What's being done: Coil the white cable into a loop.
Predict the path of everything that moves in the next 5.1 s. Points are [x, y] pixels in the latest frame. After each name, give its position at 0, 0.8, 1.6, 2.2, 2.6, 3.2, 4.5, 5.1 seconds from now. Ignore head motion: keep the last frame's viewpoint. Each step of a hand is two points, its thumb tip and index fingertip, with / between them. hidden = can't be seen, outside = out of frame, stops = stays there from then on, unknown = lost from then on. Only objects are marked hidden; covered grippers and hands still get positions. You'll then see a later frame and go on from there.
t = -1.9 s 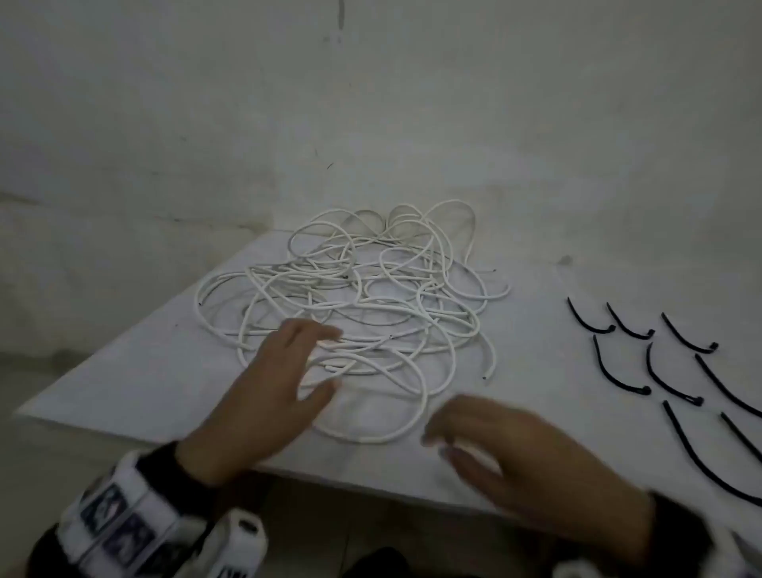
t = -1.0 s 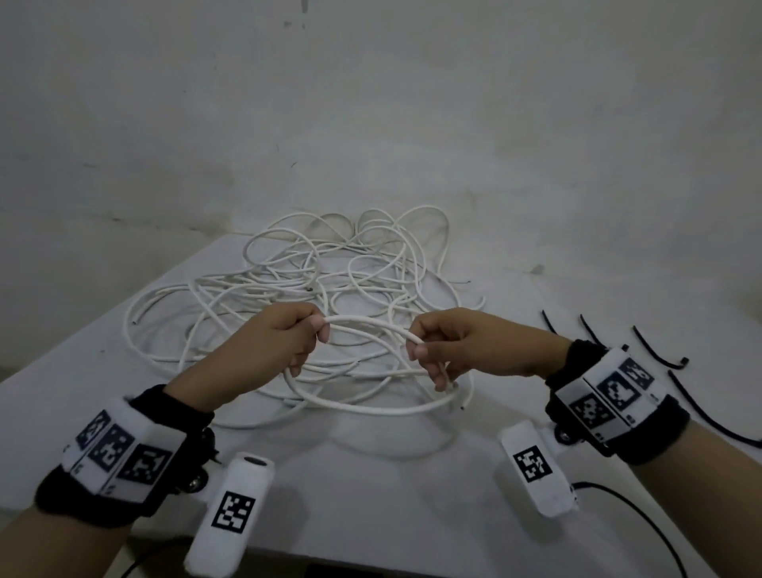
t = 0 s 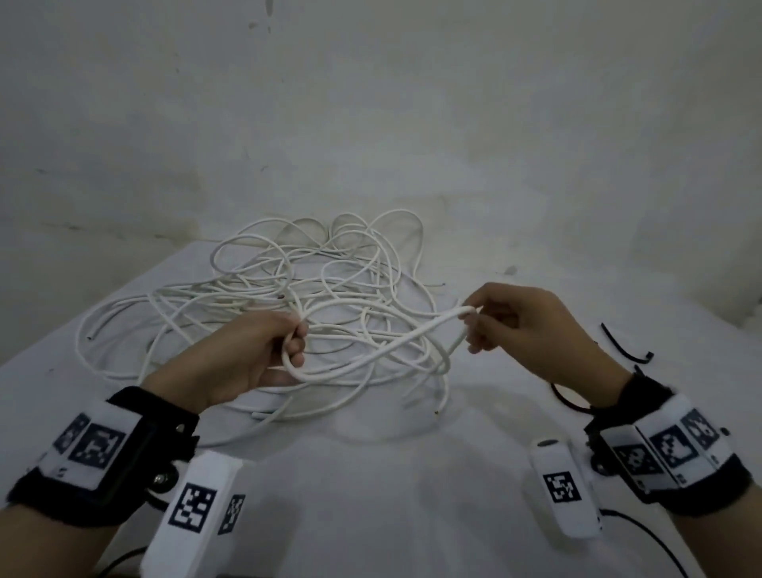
white cable: [379, 348] [440, 368] [400, 333] [397, 336] [390, 346] [406, 360] [416, 317] [465, 313]
left hand: [300, 318]/[308, 332] [352, 277]/[352, 257] [315, 213]/[307, 238] [290, 196]/[282, 205] [341, 213]/[341, 227] [415, 294]/[415, 335] [405, 275]/[414, 287] [403, 382]/[380, 445]
right hand: [469, 318]/[460, 323] [451, 283]/[423, 272] [465, 308]/[464, 303] [473, 343]/[442, 313] [495, 403]/[422, 373] [441, 324]/[444, 317] [455, 266]/[438, 297] [522, 264]/[502, 299]

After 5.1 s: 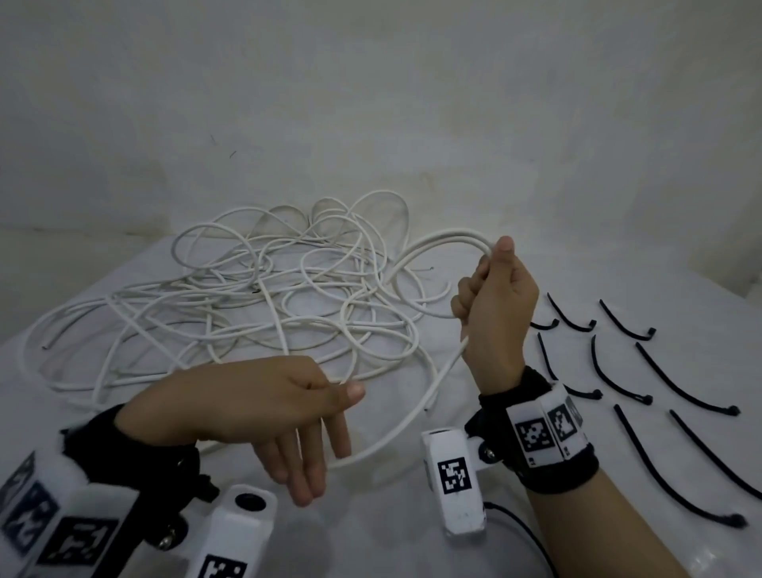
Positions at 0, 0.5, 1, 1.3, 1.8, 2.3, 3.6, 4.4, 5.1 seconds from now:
white cable: [443, 298] [456, 298] [445, 277] [422, 282] [400, 292] [392, 307] [375, 325] [400, 307] [431, 294]
left hand: [373, 382]/[354, 453] [384, 450]/[399, 445] [329, 268]/[325, 279] [352, 260]/[336, 263] [342, 274]/[355, 248] [375, 230]/[396, 279] [375, 264]/[374, 297] [366, 236]/[395, 282] [360, 291]/[376, 283]
right hand: [508, 239]/[487, 279] [534, 244]/[506, 279] [520, 249]/[497, 276] [498, 253]/[476, 282] [469, 250]/[453, 286] [449, 256]/[439, 294] [400, 277]/[392, 273] [447, 244]/[452, 294] [491, 256]/[490, 295]

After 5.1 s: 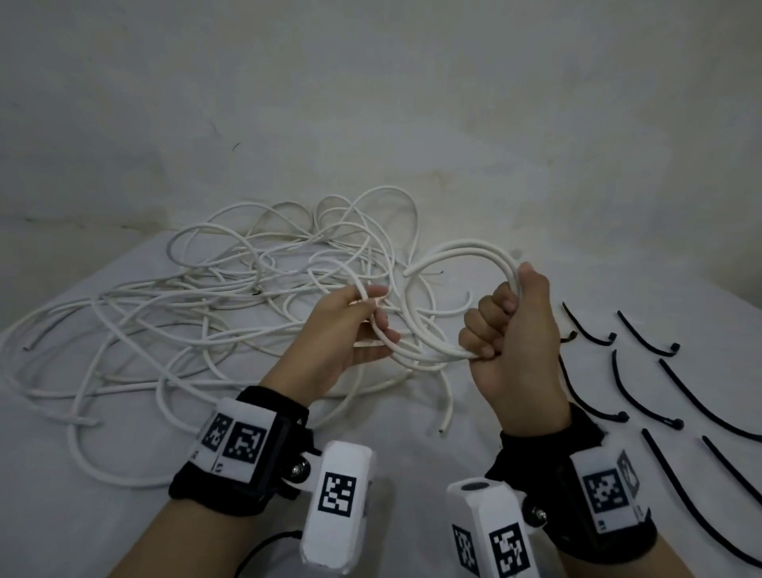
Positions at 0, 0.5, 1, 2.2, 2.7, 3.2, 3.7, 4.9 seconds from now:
white cable: [450, 305] [424, 322] [405, 336] [387, 317] [378, 292] [396, 305] [414, 313] [423, 291]
left hand: [371, 298]/[389, 290] [375, 281]/[398, 272] [383, 288]/[403, 322] [360, 283]/[364, 298] [346, 269]/[351, 281] [364, 278]/[368, 289] [376, 277]/[395, 301] [356, 275]/[372, 257]
right hand: [518, 266]/[519, 310] [469, 275]/[491, 314] [442, 275]/[469, 314] [372, 245]/[390, 231] [409, 241]/[394, 255] [448, 253]/[416, 284] [460, 250]/[463, 304] [488, 255]/[476, 301]

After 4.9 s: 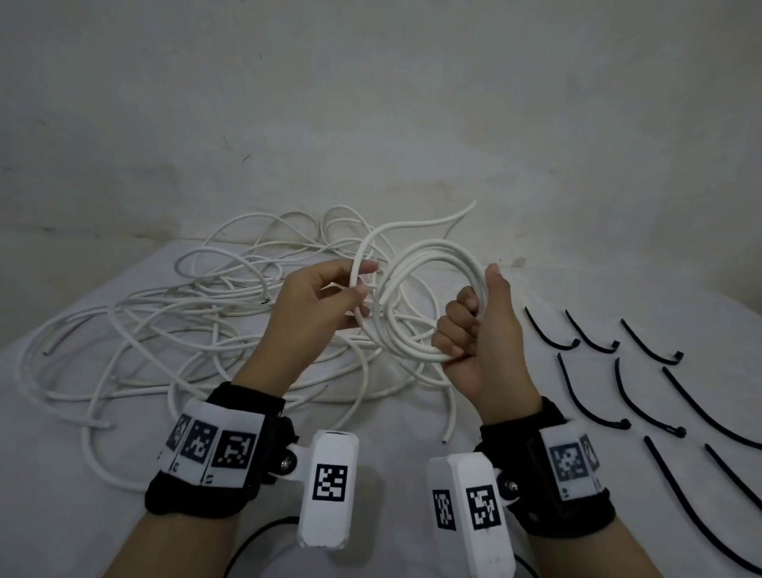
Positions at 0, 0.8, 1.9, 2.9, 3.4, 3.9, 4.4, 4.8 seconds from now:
white cable: [426, 299] [387, 328] [393, 342] [335, 272] [363, 285] [389, 280] [399, 272] [412, 280]
left hand: [362, 283]/[377, 266] [379, 258]/[391, 292] [388, 291]/[388, 314] [292, 236]/[302, 265] [318, 243]/[333, 273] [316, 256]/[364, 297] [371, 304]/[378, 296] [351, 270]/[366, 257]
right hand: [489, 264]/[477, 309] [438, 279]/[435, 324] [438, 272]/[427, 283] [385, 236]/[352, 262] [378, 272]/[375, 276] [430, 242]/[411, 271] [461, 240]/[445, 281] [466, 252]/[452, 288]

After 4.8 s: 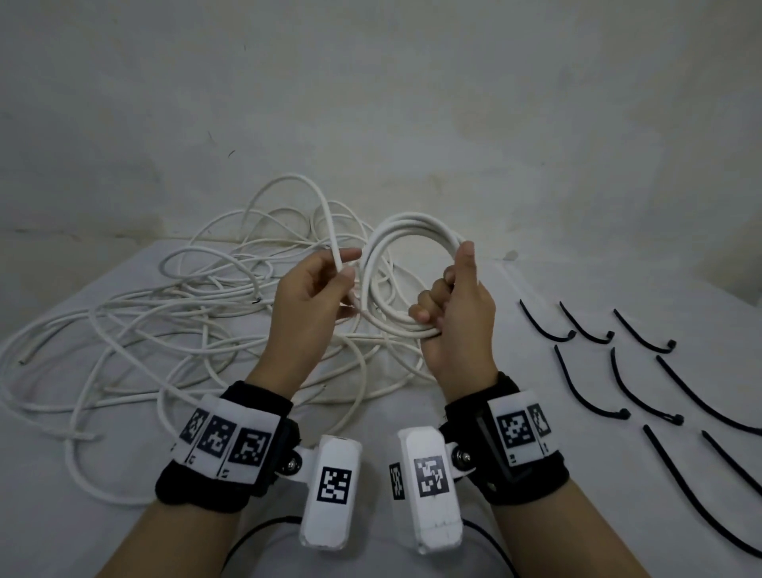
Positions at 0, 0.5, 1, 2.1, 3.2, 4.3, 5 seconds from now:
white cable: [411, 275] [378, 300] [362, 313] [374, 303] [372, 319] [365, 305] [371, 303]
left hand: [348, 266]/[363, 252] [325, 250]/[364, 263] [349, 268]/[331, 293] [344, 254]/[335, 283] [336, 263]/[368, 289] [311, 249]/[326, 282] [321, 252]/[333, 286]
right hand: [465, 245]/[453, 282] [416, 251]/[421, 289] [389, 249]/[382, 230] [417, 210]/[407, 229] [387, 267]/[391, 289] [408, 297]/[392, 271] [398, 284]/[396, 251]

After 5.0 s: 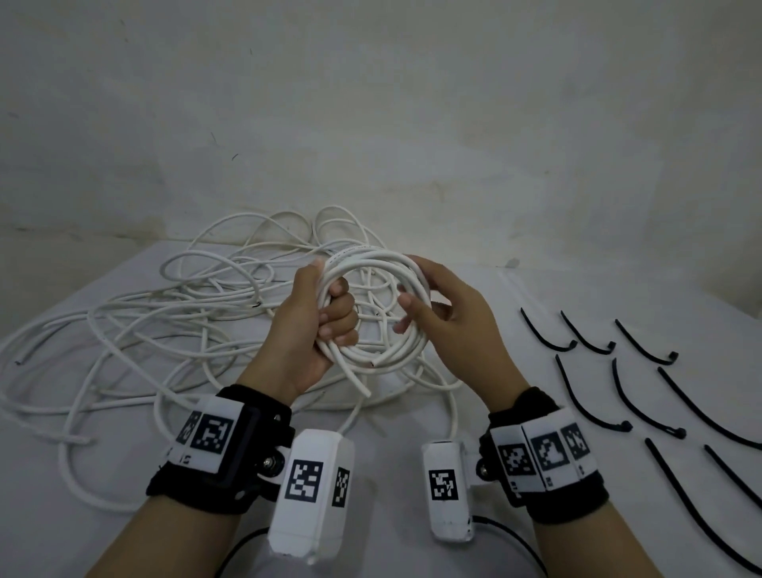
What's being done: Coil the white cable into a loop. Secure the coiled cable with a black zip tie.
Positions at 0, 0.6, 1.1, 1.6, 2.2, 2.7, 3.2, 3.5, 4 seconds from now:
white cable: [373, 310] [380, 327] [385, 324] [384, 344] [411, 342] [489, 385] [515, 422] [500, 424] [476, 400]
black zip tie: [692, 511] [692, 511] [692, 511] [692, 511] [692, 511] [692, 511] [702, 522] [614, 357] [521, 328]
left hand: [323, 257]/[336, 292] [339, 264]/[355, 297] [340, 260]/[362, 299] [350, 278]/[377, 279] [402, 288]/[415, 274] [483, 317]/[510, 313] [507, 355]/[532, 356] [488, 358]/[514, 356] [465, 338]/[490, 336]
right hand: [400, 292]/[399, 259] [406, 286]/[417, 300] [434, 262]/[400, 301] [414, 271]/[388, 279] [443, 266]/[429, 285] [594, 355]/[595, 388] [683, 524]/[715, 533] [602, 357]/[591, 363] [500, 339]/[488, 355]

